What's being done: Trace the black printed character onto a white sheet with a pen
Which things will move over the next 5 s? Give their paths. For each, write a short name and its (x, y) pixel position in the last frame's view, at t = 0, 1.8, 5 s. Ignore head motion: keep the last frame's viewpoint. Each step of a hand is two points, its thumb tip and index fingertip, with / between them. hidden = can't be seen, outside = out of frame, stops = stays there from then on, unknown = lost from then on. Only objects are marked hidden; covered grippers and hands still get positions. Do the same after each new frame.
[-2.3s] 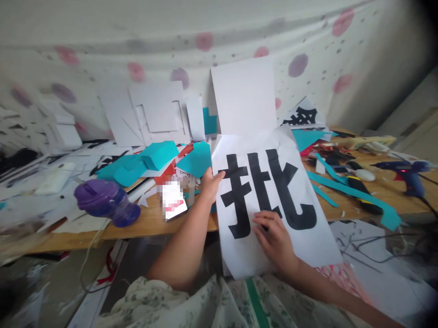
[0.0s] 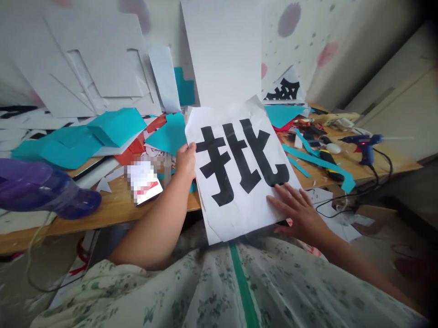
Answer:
left hand: (197, 140)/(195, 149) (204, 145)/(204, 146) unknown
right hand: (272, 222)/(269, 197) (276, 193)/(281, 177) (339, 141)/(334, 137)

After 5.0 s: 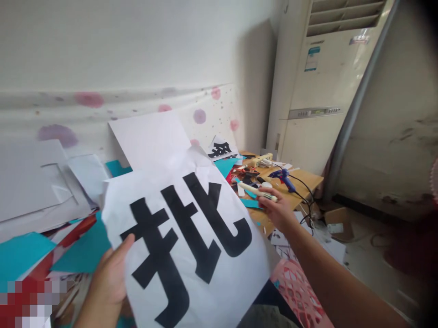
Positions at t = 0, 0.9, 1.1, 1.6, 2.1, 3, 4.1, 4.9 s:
white paper with black printed character: hidden (201, 246) (197, 246) (195, 244) (186, 244) (180, 239) (181, 242) (181, 243)
cream multicolor ballpoint pen: (259, 191) (155, 237) (164, 221) (182, 224) (170, 219) (169, 226) stops
right hand: (258, 196)/(256, 190) (145, 241)/(140, 225) (151, 230)/(150, 214) (163, 223)/(164, 220) (149, 225)/(156, 222) (150, 222)/(152, 224) (152, 227)/(155, 230) (152, 232)/(155, 237)

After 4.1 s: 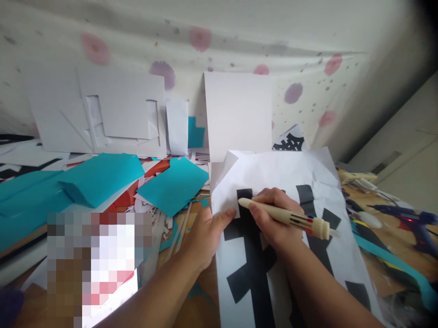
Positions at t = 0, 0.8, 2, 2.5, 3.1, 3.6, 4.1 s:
cream multicolor ballpoint pen: (286, 217) (287, 219) (286, 218) (283, 214) (278, 209) (295, 205) (316, 201)
left hand: (237, 205)/(238, 192) (238, 207)/(239, 197) (236, 205)/(239, 195) (237, 205)/(238, 194) (236, 206)/(239, 195) (229, 202)/(208, 178) (247, 226)/(247, 197)
right hand: (251, 203)/(254, 208) (252, 209)/(255, 217) (251, 210)/(254, 216) (249, 204)/(253, 209) (245, 198)/(250, 199) (266, 194)/(271, 196) (308, 190)/(296, 189)

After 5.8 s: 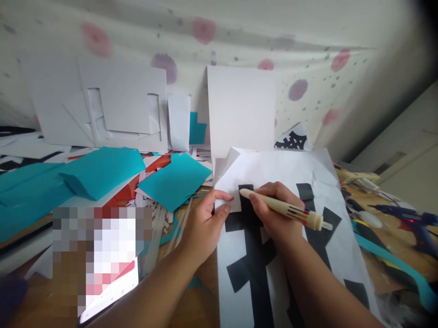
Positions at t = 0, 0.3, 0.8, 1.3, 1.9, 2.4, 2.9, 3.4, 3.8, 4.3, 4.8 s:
cream multicolor ballpoint pen: (283, 209) (286, 212) (287, 217) (306, 211) (276, 260) (278, 264) (281, 265) (285, 265) (294, 265) (300, 264) (279, 261)
right hand: (251, 193)/(256, 198) (253, 203)/(256, 208) (253, 207)/(260, 217) (278, 199)/(278, 209) (241, 232)/(248, 235) (243, 232)/(250, 237) unknown

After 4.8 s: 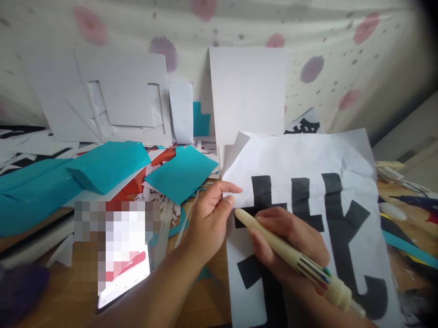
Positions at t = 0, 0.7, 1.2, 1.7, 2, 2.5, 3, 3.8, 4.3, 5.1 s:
cream multicolor ballpoint pen: (296, 258) (302, 265) (304, 268) (311, 283) (302, 285) (297, 284) (308, 288) (325, 277) (324, 273) (329, 282)
left hand: (231, 195)/(239, 193) (231, 195)/(240, 192) (231, 195)/(239, 193) (232, 194)/(236, 184) (236, 193)/(218, 163) (253, 211)/(251, 199) (253, 211)/(252, 200) (253, 211)/(252, 202) (253, 210)/(251, 200) (252, 210)/(249, 196)
right hand: (251, 229)/(260, 233) (256, 236)/(260, 241) (257, 239)/(260, 246) (261, 248)/(267, 251) (257, 251)/(263, 252) (255, 249)/(261, 253) (264, 247)/(270, 254) (279, 237)/(283, 247) (279, 239)/(284, 248) (283, 250)/(287, 267)

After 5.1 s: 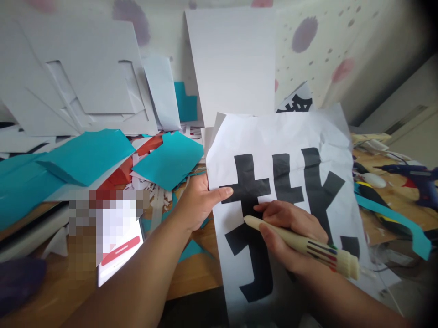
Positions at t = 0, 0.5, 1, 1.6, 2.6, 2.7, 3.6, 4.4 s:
white paper with black printed character: (283, 206) (283, 206) (287, 210) (287, 208) (288, 207) (288, 207) (289, 214) (286, 219)
cream multicolor ballpoint pen: (303, 244) (303, 244) (296, 266) (279, 284) (295, 279) (297, 279) (286, 276) (281, 273)
left hand: (236, 189)/(235, 177) (236, 188)/(234, 176) (237, 189)/(235, 180) (238, 189)/(236, 178) (237, 190)/(236, 180) (237, 190)/(236, 182) (240, 221)/(235, 210) (227, 226)/(218, 237)
right hand: (264, 222)/(267, 236) (264, 226)/(272, 241) (257, 244)/(261, 249) (243, 256)/(246, 260) (256, 247)/(259, 252) (258, 246)/(261, 251) (250, 259)/(255, 258) (244, 257)/(248, 261)

